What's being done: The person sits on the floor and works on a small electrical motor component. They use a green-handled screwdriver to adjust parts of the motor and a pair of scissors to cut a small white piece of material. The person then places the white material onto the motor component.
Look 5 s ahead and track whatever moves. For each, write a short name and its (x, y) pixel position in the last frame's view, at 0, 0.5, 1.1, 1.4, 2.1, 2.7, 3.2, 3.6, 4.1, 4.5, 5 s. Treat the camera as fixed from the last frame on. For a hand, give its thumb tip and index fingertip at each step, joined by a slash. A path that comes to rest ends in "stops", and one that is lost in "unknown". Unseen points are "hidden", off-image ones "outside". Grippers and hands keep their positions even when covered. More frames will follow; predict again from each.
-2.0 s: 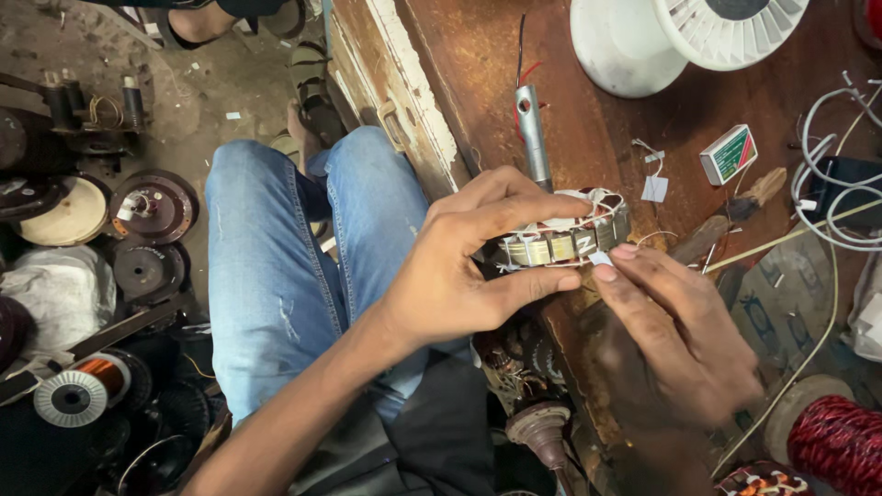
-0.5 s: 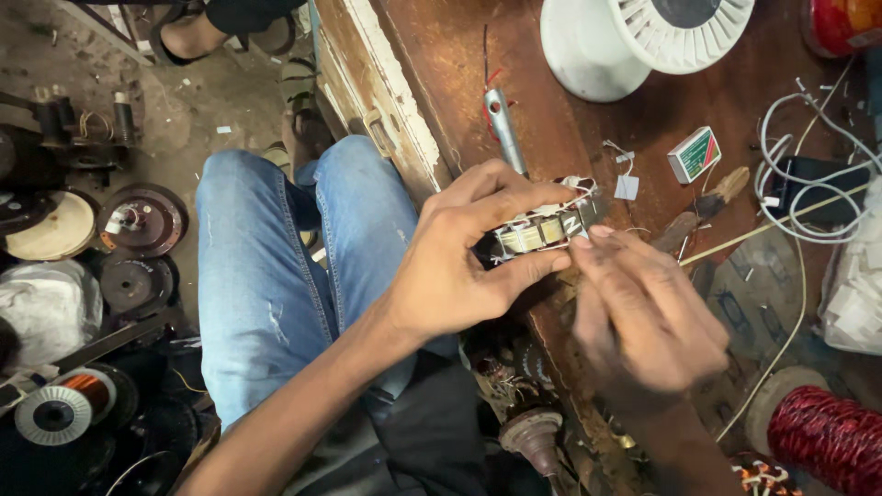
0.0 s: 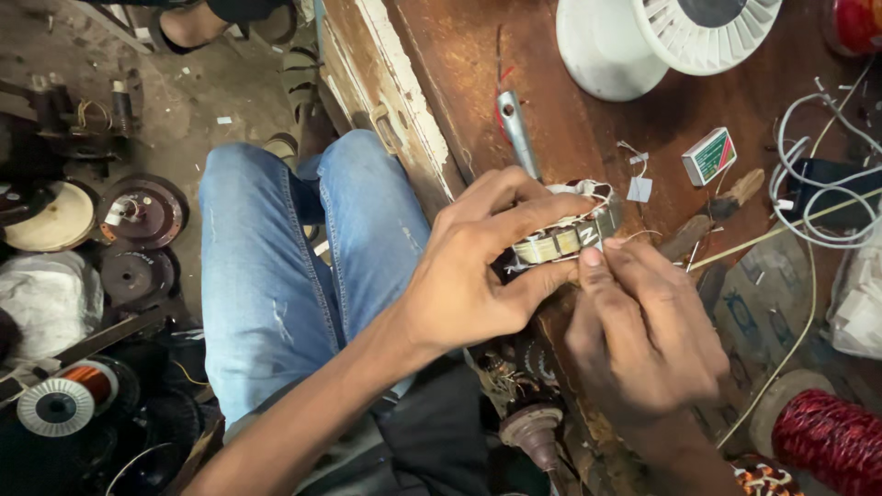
green-handled screwdriver: (692, 256) (692, 256) (692, 256) (692, 256) (692, 256) (692, 256) (692, 256) (686, 303) (804, 346) (740, 306) (742, 225)
small white insulation paper piece: (598, 247) (592, 248) (594, 251) (596, 255) (598, 281) (610, 289) (596, 249) stops
left hand: (576, 273)/(583, 201) (571, 277)/(581, 206) (573, 280)/(580, 209) (574, 282)/(579, 206) (564, 277)/(571, 204) (564, 284)/(563, 187) (564, 264)/(574, 191) (573, 271)/(597, 194) (585, 272)/(599, 195) (586, 268)/(599, 193) (593, 264)/(606, 195)
right hand: (595, 252)/(595, 251) (594, 257)/(596, 266) (595, 275)/(596, 264) (601, 259)/(612, 250) (610, 285)/(616, 275) (607, 295)/(632, 284) (681, 284)/(688, 264) (683, 338)/(710, 322) (800, 372)/(834, 340) (778, 339)/(805, 293) (812, 222)/(827, 175)

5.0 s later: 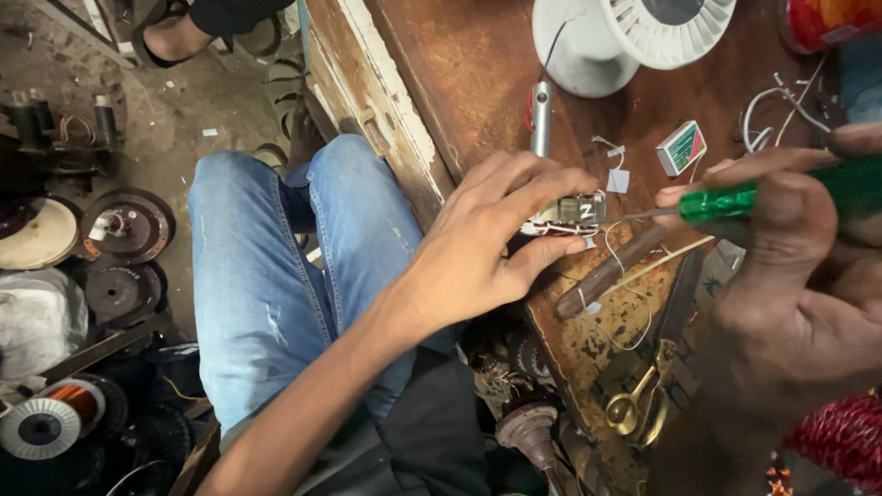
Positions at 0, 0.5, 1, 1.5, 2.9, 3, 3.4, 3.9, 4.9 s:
round motor stator with metal shaft: (561, 214) (565, 216) (568, 215) (564, 216) (573, 221) (572, 219) (586, 221) (590, 204) (572, 207)
green-handled screwdriver: (724, 204) (733, 289) (706, 268) (749, 273) (732, 278) (731, 281) (711, 265) (752, 317) (692, 286)
left hand: (585, 250)/(594, 183) (581, 252)/(592, 183) (583, 251)/(592, 185) (581, 252)/(590, 187) (591, 251)/(599, 188) (586, 254)/(594, 194) (604, 254)/(610, 194) (603, 237)/(607, 176) (573, 235)/(582, 189)
right hand: (786, 194)/(799, 151) (798, 302)/(791, 267) (755, 255)/(762, 227) (779, 287)/(770, 251) (794, 296)/(827, 270) (794, 291)/(831, 270) (792, 271)/(814, 261) (777, 320)/(786, 306) (629, 242)/(637, 237)

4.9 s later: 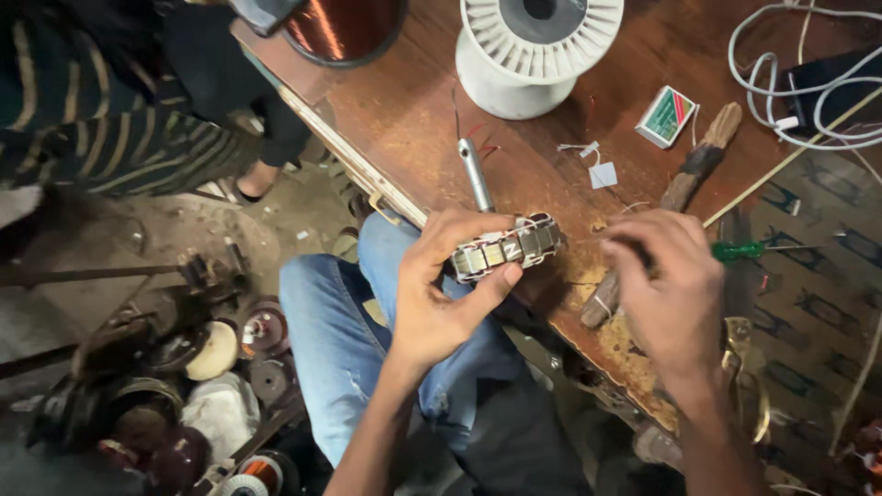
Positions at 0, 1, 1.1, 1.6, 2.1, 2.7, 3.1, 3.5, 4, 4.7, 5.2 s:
small white insulation paper piece: hidden (540, 269) (543, 265) (536, 260) (540, 257) (540, 252) (534, 252) (541, 255) (548, 258) stops
left hand: (516, 271)/(506, 228) (518, 279)/(496, 222) (520, 281)/(495, 222) (517, 279)/(494, 225) (520, 287)/(503, 222) (516, 281)/(500, 222) (513, 283)/(492, 224) (510, 287)/(490, 222) (510, 283)/(487, 219) (513, 285)/(487, 225) (513, 289)/(486, 229)
right hand: (612, 244)/(616, 237) (533, 275)/(535, 273) (542, 277)/(538, 267) (537, 275)/(523, 262) (518, 264)/(520, 264) (527, 260)/(523, 260) (528, 266)/(523, 260) (535, 274)/(524, 260) (546, 266)/(555, 244) (539, 262)/(542, 245) (541, 261)/(544, 252)

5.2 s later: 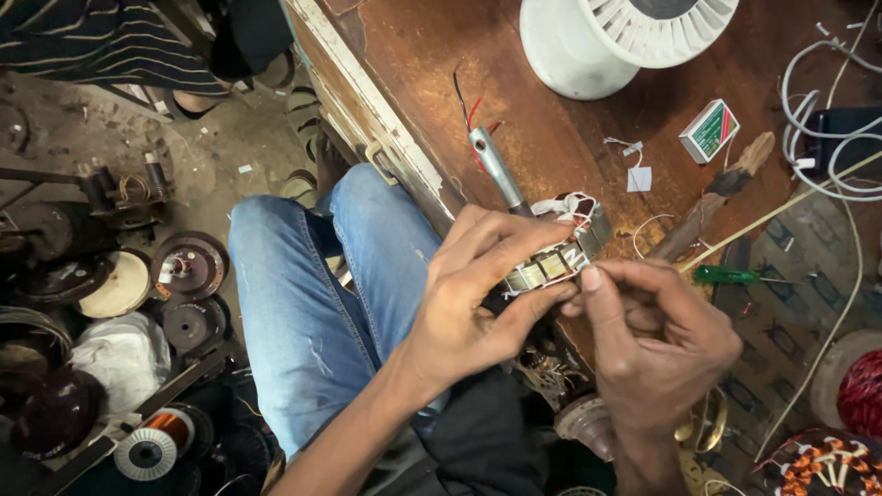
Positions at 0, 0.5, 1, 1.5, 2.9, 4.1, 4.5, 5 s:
round motor stator with metal shaft: (551, 256) (561, 234) (564, 193) (548, 194) stops
brass-handled scissors: (706, 411) (706, 411) (706, 411) (706, 411) (554, 364) (725, 385) (725, 403) (725, 403)
small white insulation paper piece: (584, 267) (604, 249) (613, 265) (583, 275) (567, 289) (564, 340) (590, 400) (557, 401)
left hand: (566, 293)/(560, 226) (582, 271)/(586, 202) (588, 208)/(589, 135) (570, 281)/(575, 263) (547, 298)/(558, 268) (557, 349)/(568, 312) (566, 401)/(586, 381) (539, 436)/(551, 414)
right hand: (595, 266)/(600, 257) (620, 260)/(625, 253) (630, 283)/(641, 266) (592, 298)/(607, 287) (529, 418)/(519, 409) (685, 405)/(682, 418) (657, 404)/(671, 376) (570, 401)/(587, 371)

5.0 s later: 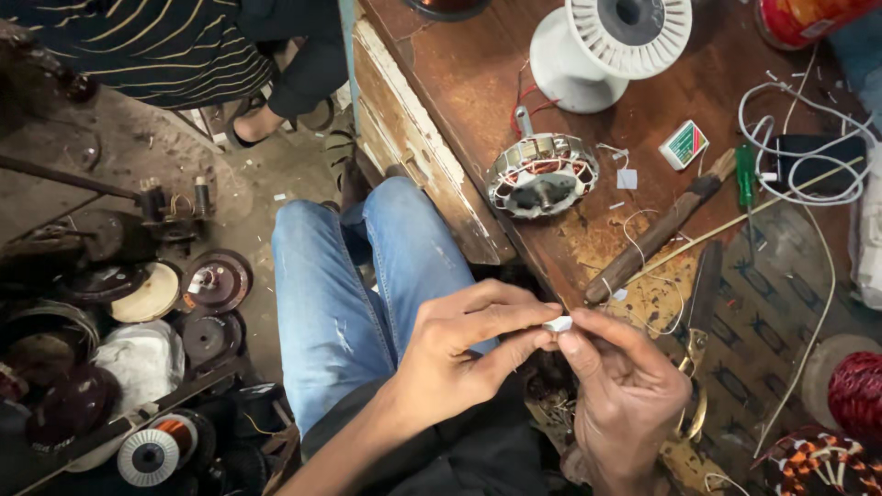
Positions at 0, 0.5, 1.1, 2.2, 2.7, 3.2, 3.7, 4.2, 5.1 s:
round motor stator with metal shaft: (542, 175) (542, 175) (542, 175) (542, 175) (542, 175) (542, 175) (542, 175) (542, 175) (563, 196)
small white insulation paper piece: (558, 324) (551, 323) (534, 324) (509, 322) (519, 320) (520, 312) (535, 297) (556, 266) (592, 212)
left hand: (545, 338)/(554, 312) (538, 336)/(543, 309) (520, 331)/(526, 310) (498, 316)/(479, 309) (508, 330)/(509, 308) (506, 321)/(507, 305) (518, 296)/(519, 289) (548, 264)/(550, 259) (576, 212)/(576, 166)
right hand: (568, 339)/(582, 313) (562, 335)/(580, 315) (544, 329)/(553, 310) (512, 328)/(520, 312) (524, 316)/(534, 304) (523, 306)/(539, 300) (531, 303)/(546, 287) (563, 267)/(573, 257) (593, 232)/(606, 220)

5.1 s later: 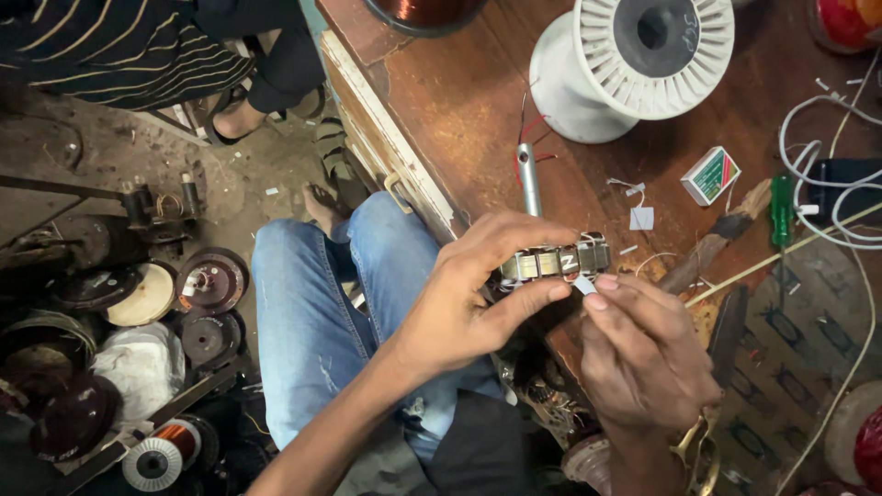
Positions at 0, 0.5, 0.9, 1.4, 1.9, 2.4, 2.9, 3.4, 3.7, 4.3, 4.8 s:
round motor stator with metal shaft: (551, 260) (550, 270) (550, 267) (554, 263) (555, 266) (560, 268) (557, 266) (557, 267) (556, 270) (561, 275) (559, 284)
small white insulation paper piece: (584, 284) (584, 286) (584, 283) (576, 275) (579, 278) (582, 287) (582, 281) (582, 283) (580, 288) (591, 298) (595, 309)
left hand: (562, 296)/(564, 240) (560, 302)/(564, 246) (561, 301)/(564, 245) (559, 298)/(562, 233) (562, 308)/(569, 234) (563, 316)/(572, 245) (561, 314)/(573, 248) (562, 314)/(573, 249) (564, 311)/(568, 242) (569, 321)/(575, 264) (560, 335)/(569, 266)
right hand: (585, 304)/(600, 301) (589, 298)/(588, 288) (608, 310)/(582, 283) (589, 290)/(575, 278) (595, 298)/(581, 288) (603, 307)/(594, 295) (611, 311)/(590, 291) (593, 300)/(586, 289) (606, 312)/(620, 286) (604, 306)/(615, 298) (604, 316)/(611, 307)

